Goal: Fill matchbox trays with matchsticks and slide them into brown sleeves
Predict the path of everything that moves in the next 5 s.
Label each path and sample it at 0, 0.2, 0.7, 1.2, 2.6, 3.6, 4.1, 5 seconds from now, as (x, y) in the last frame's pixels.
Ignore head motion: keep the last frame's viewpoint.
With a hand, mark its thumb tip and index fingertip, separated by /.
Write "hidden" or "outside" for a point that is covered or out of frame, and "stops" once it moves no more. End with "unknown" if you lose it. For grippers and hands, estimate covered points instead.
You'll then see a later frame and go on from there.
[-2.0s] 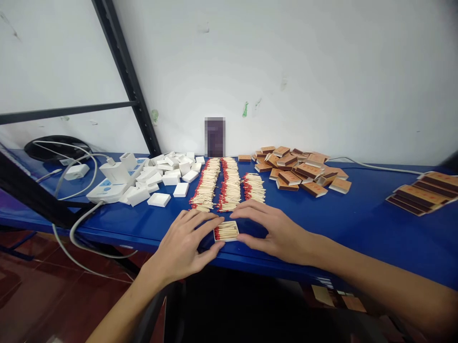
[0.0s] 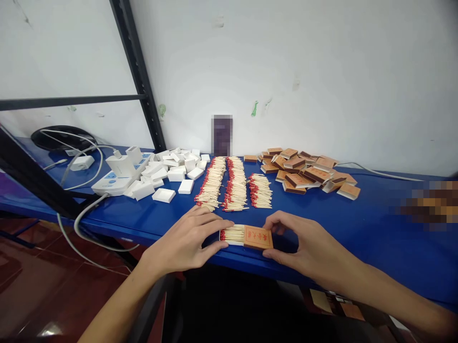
white tray full of matches: (233, 234) (233, 235) (234, 244) hidden hidden hidden hidden hidden
brown matchbox sleeve: (258, 237) (259, 238) (249, 246) (247, 244) (452, 192) outside stops
white matchbox tray: (164, 194) (164, 194) (164, 194) (164, 194) (164, 194) (173, 210) (236, 231) (234, 233)
left hand: (226, 244)/(234, 227) (227, 244)/(235, 228) (235, 254)/(246, 230) (245, 263)/(226, 251) (233, 239)/(226, 243) (178, 217)/(185, 205) (236, 230)/(237, 219) (202, 208)/(199, 213)
right hand: (267, 249)/(267, 237) (267, 247)/(268, 236) (256, 256)/(257, 242) (254, 258)/(254, 244) (423, 196)/(426, 185) (304, 197)/(292, 188) (271, 212)/(270, 212) (246, 238)/(244, 238)

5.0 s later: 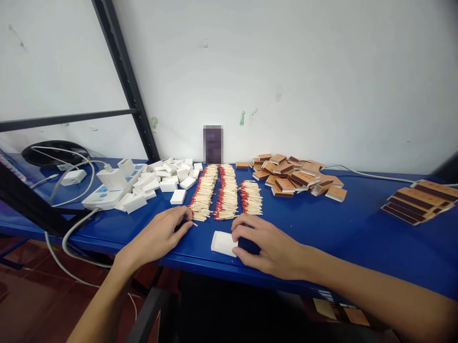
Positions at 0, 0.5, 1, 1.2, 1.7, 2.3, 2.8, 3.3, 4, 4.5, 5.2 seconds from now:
red-tipped matchstick: (192, 223) (222, 238) (225, 241) hidden hidden hidden hidden hidden hidden hidden hidden
red-tipped matchstick: hidden hidden (209, 231) (225, 237) (225, 239) hidden hidden hidden hidden hidden hidden
red-tipped matchstick: hidden hidden hidden hidden hidden hidden (202, 222) (202, 225) (201, 229) (213, 228) hidden
left hand: (193, 219)/(191, 224) (222, 236)/(221, 242) (208, 228)/(204, 234) (221, 235)/(221, 238) (198, 219)/(197, 224) (201, 221)/(202, 221) (198, 219)/(198, 223) (198, 221)/(197, 225) (201, 227)/(196, 232) (209, 227)/(207, 230) (205, 225)/(202, 228)
right hand: (237, 248)/(235, 248) (236, 252)/(232, 239) (237, 253)/(230, 238) (237, 253)/(229, 235) (237, 252)/(229, 233) (236, 252)/(228, 233) (237, 252)/(227, 232) (236, 252)/(227, 233) (236, 252)/(227, 232) (237, 252)/(228, 232) (236, 252)/(225, 229)

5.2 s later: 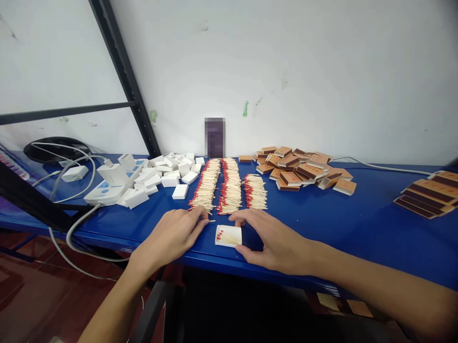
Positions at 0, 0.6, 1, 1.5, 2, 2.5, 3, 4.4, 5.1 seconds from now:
red-tipped matchstick: hidden hidden hidden (201, 218) (208, 221) (226, 234) hidden hidden hidden
left hand: (208, 219)/(205, 222) (207, 213)/(210, 211) (214, 217)/(215, 218) (190, 214)/(187, 213) (205, 219)/(203, 224) (216, 240)/(221, 232) (188, 212)/(186, 210) (197, 223)/(197, 221) (185, 227)/(180, 233)

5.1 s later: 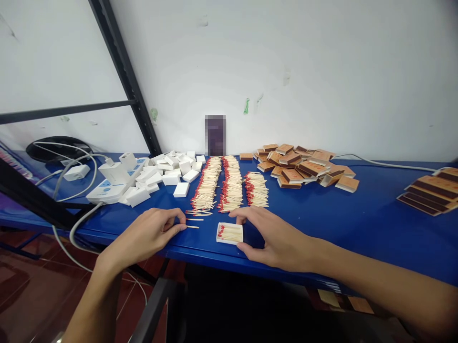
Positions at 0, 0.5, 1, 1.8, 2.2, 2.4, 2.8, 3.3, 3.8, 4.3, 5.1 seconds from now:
red-tipped matchstick: (191, 227) (228, 231) hidden hidden hidden hidden hidden hidden hidden hidden hidden
left hand: (186, 225)/(181, 231) (221, 222)/(217, 229) (186, 203)/(175, 221) (191, 213)/(191, 220) (178, 201)/(186, 212) (174, 207)/(181, 212) (189, 207)/(186, 214) (190, 208)/(188, 216) (190, 221)/(193, 220) (196, 221)/(195, 227) (195, 215)/(192, 219)
right hand: (241, 245)/(229, 219) (241, 244)/(229, 220) (241, 244)/(233, 239) (245, 239)/(238, 226) (249, 242)/(236, 229) (251, 240)/(237, 232) (248, 242)/(239, 237) (246, 246)/(230, 238) (245, 248)/(228, 238) (245, 249)/(230, 239) (246, 249)/(239, 234)

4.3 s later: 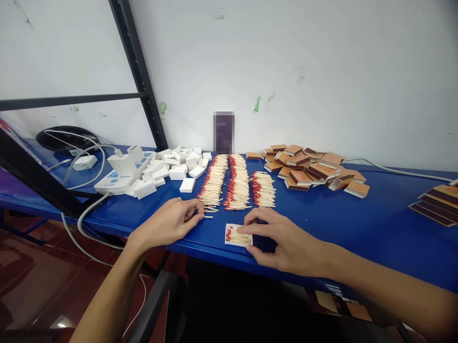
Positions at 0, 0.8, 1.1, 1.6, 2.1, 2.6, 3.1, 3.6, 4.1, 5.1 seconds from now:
left hand: (202, 216)/(200, 221) (201, 210)/(198, 214) (196, 210)/(192, 215) (228, 225)/(225, 224) (229, 227)/(225, 229) (201, 206)/(197, 207) (208, 209)/(205, 214) (216, 207)/(213, 202) (210, 205)/(209, 206) (199, 210)/(195, 209)
right hand: (251, 246)/(235, 236) (251, 246)/(245, 231) (251, 246)/(243, 232) (250, 245)/(241, 224) (251, 247)/(240, 221) (249, 246)/(241, 236) (251, 245)/(239, 229) (250, 246)/(235, 214) (250, 246)/(234, 214) (250, 241)/(250, 243)

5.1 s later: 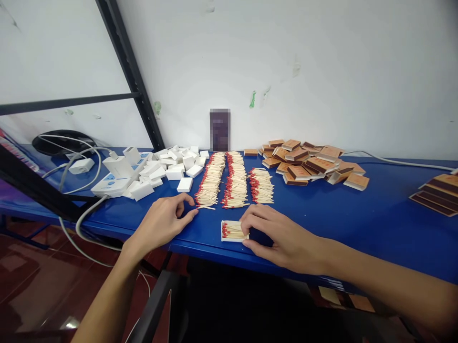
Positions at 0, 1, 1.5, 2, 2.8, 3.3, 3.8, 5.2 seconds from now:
left hand: (196, 210)/(193, 209) (228, 227)/(225, 228) (191, 238)/(174, 259) (198, 207)/(195, 209) (200, 198)/(197, 198) (196, 199)/(195, 201) (212, 217)/(211, 214) (193, 201)/(192, 201)
right hand: (248, 240)/(248, 242) (246, 242)/(238, 221) (246, 243)/(237, 225) (246, 242)/(238, 226) (247, 242)/(236, 223) (246, 242)/(236, 222) (247, 242)/(232, 214) (246, 241)/(234, 215)

